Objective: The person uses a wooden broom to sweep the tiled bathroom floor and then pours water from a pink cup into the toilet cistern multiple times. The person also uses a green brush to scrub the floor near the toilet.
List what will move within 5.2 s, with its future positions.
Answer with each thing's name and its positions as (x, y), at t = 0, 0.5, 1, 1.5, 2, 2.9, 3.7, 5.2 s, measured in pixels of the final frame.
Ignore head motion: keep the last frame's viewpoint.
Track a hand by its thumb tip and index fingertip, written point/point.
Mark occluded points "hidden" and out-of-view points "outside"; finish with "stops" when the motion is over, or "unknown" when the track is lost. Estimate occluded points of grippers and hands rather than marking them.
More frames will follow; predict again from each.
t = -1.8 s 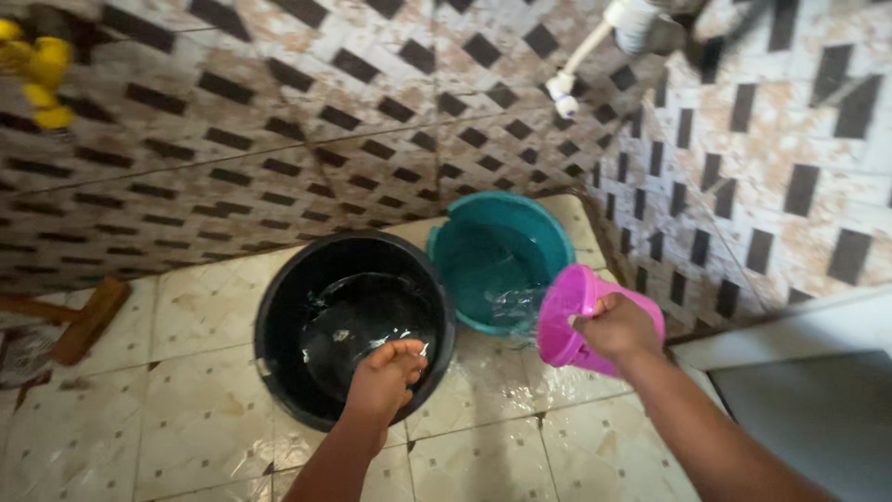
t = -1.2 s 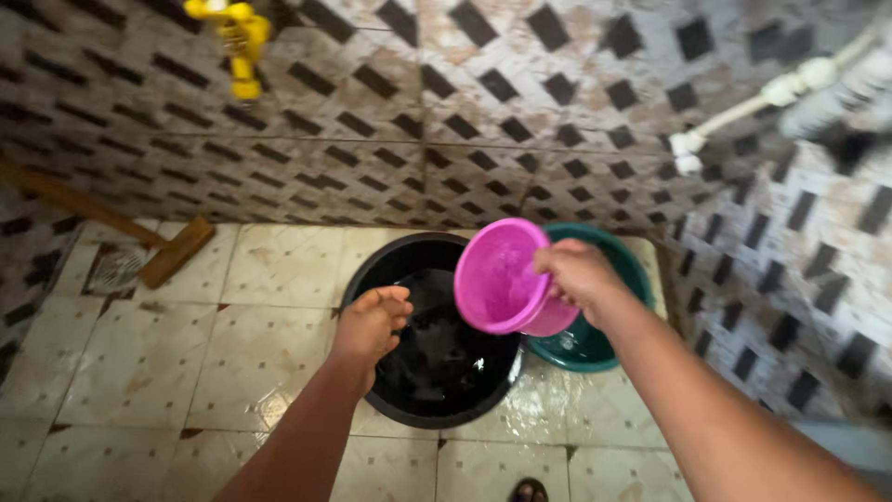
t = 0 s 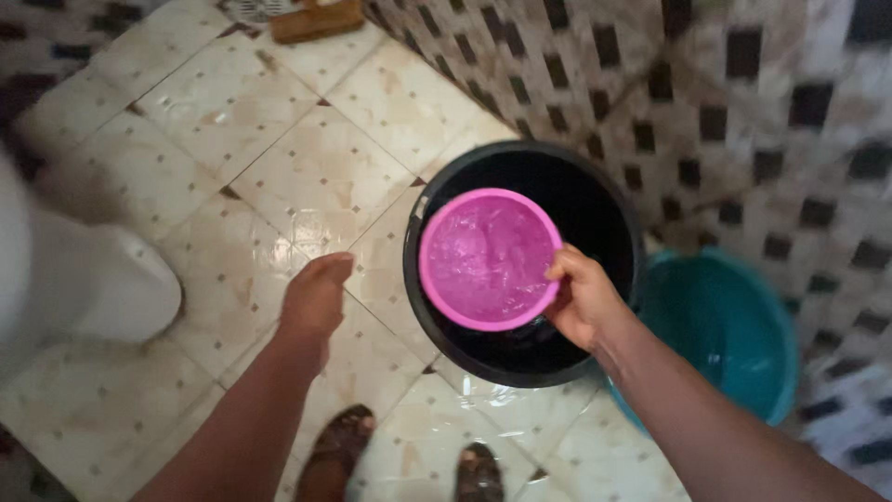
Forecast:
pink plastic cup: (491, 259) (207, 450) outside outside (167, 472) (524, 241) (510, 249) (555, 243)
large black bucket: (527, 265) (527, 265) (527, 265) (527, 265) (527, 265) (527, 265) (527, 265) (556, 245)
left hand: (348, 263)/(353, 256) (184, 489)/(190, 470) outside outside outside (442, 275)/(437, 269) (375, 297)/(380, 288) (455, 231)/(441, 221)
right hand: (552, 271)/(551, 252) (231, 385)/(234, 383) outside outside (205, 441)/(220, 440) (512, 257)/(520, 243) (558, 247)/(569, 251) (579, 248)/(584, 251)

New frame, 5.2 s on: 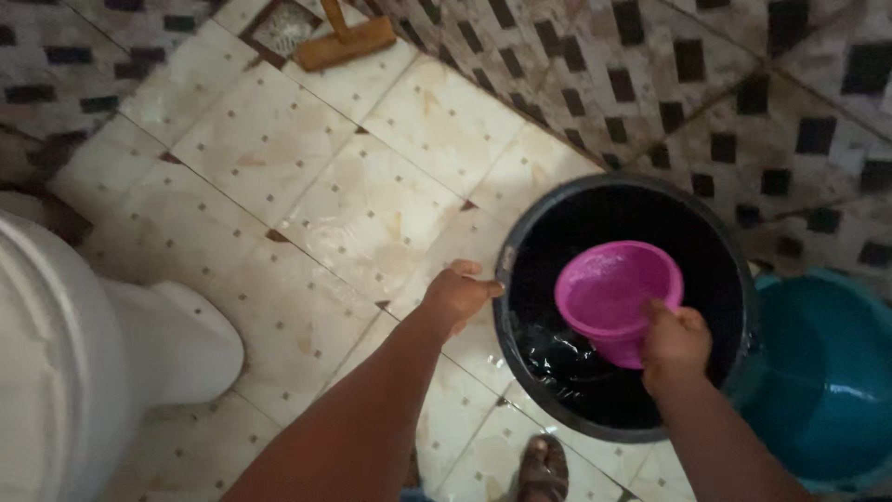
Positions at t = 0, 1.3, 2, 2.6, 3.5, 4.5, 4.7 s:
pink plastic cup: (619, 300) (309, 445) outside (285, 455) hidden hidden hidden
large black bucket: (624, 307) (285, 481) outside outside hidden hidden hidden
left hand: (501, 287)/(483, 272) (183, 480)/(176, 501) outside outside unknown
right hand: (649, 308)/(655, 311) (414, 376)/(442, 336) outside (273, 434)/(290, 435) unknown

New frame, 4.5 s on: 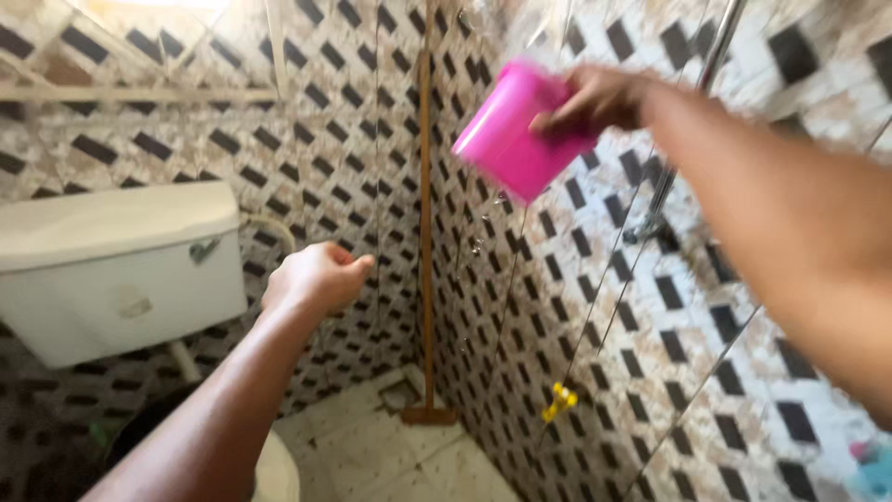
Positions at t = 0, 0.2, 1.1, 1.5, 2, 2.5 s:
pink plastic cup: (523, 131) (594, 118) outside outside (676, 199) (691, 362)
left hand: (369, 262)/(347, 272) (397, 226)/(374, 233) (393, 341)/(383, 345) (383, 357)/(373, 362) (395, 324)/(385, 324) (403, 339)/(393, 337)
right hand: (540, 128)/(539, 125) (587, 122)/(587, 107) outside/(471, 501) outside/(455, 478) (706, 167)/(694, 167) (705, 351)/(687, 324)

